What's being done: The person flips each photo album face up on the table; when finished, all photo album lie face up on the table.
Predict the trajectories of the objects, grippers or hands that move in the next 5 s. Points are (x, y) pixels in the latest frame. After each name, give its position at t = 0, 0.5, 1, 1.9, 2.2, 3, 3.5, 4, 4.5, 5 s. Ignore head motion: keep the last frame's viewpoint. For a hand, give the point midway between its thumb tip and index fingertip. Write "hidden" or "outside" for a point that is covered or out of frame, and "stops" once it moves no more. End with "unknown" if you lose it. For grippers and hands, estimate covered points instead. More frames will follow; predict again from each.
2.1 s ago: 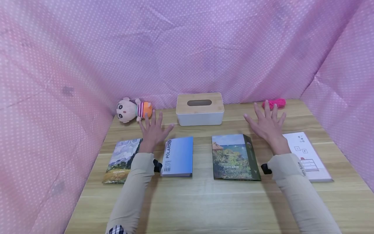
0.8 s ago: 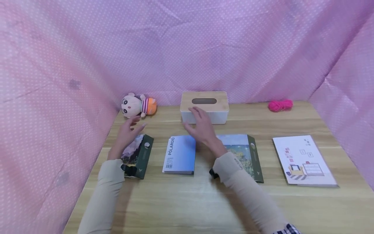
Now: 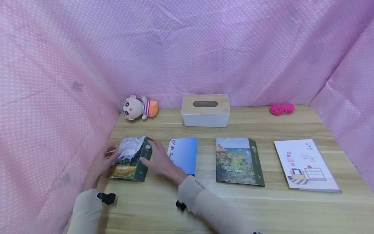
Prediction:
photo album with wheat field painting: (130, 159) (131, 159) (132, 158) (139, 153) (142, 151) (132, 149) (127, 150) (123, 152) (129, 156) (129, 156)
left hand: (113, 148) (116, 153) (119, 153) (130, 152) (132, 149) (122, 140) (116, 141) (110, 145) (113, 153) (112, 154)
right hand: (141, 149) (138, 159) (138, 160) (147, 148) (146, 143) (136, 143) (129, 154) (127, 162) (131, 167) (132, 165)

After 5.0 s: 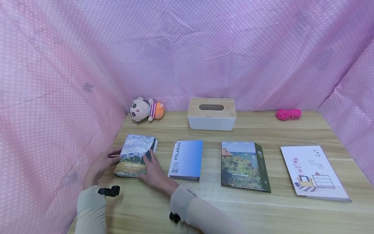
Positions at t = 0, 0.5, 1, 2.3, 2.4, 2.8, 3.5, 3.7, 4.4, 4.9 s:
blue Polaroid photo album: (186, 160) (186, 160) (186, 160) (188, 157) (189, 156) (192, 154) (186, 151) (181, 151) (171, 153) (172, 156)
left hand: (119, 153) (120, 149) (157, 147) (177, 154) (179, 153) (183, 152) (181, 140) (175, 139) (165, 143) (161, 147)
right hand: (137, 165) (163, 143) (197, 145) (199, 147) (199, 146) (200, 140) (190, 141) (185, 141) (175, 150) (177, 154)

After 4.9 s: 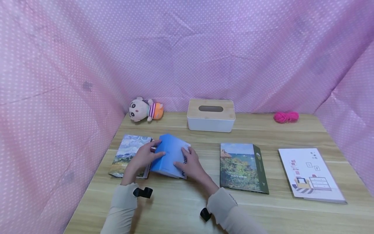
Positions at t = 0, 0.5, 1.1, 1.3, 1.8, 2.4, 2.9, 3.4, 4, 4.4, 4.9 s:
left hand: (161, 147) (163, 151) (164, 153) (164, 152) (169, 143) (202, 150) (218, 158) (224, 162) (230, 162) stops
right hand: (176, 155) (180, 156) (179, 157) (180, 156) (194, 150) (232, 149) (255, 159) (255, 161) (254, 154) (251, 154) (251, 151)

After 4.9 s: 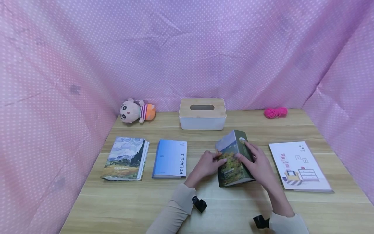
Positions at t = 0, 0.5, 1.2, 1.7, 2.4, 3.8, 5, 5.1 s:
photo album with seaside garden painting: (235, 159) (233, 156) (223, 157) (214, 158) (220, 161) stops
left hand: (224, 157) (225, 148) (217, 143) (210, 145) (207, 152) (201, 153) (218, 147) (225, 149)
right hand: (242, 147) (241, 145) (230, 147) (222, 157) (226, 157) unknown

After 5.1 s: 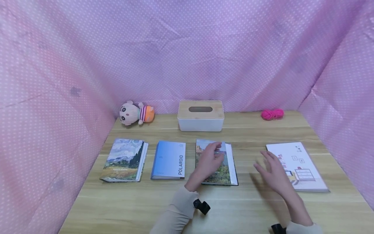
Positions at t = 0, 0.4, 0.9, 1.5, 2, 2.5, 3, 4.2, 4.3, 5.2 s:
white illustrated photo album: (296, 166) (296, 166) (296, 166) (295, 166) (295, 165) (294, 162) (295, 160) (281, 155) (277, 155) (269, 161)
left hand: (223, 149) (252, 157) (272, 164) (280, 172) (279, 176) (281, 173) (288, 172) (276, 149) (274, 149) (259, 152)
right hand: (259, 158) (286, 159) (308, 162) (313, 165) (313, 164) (313, 160) (318, 160) (289, 151) (286, 152) (276, 158)

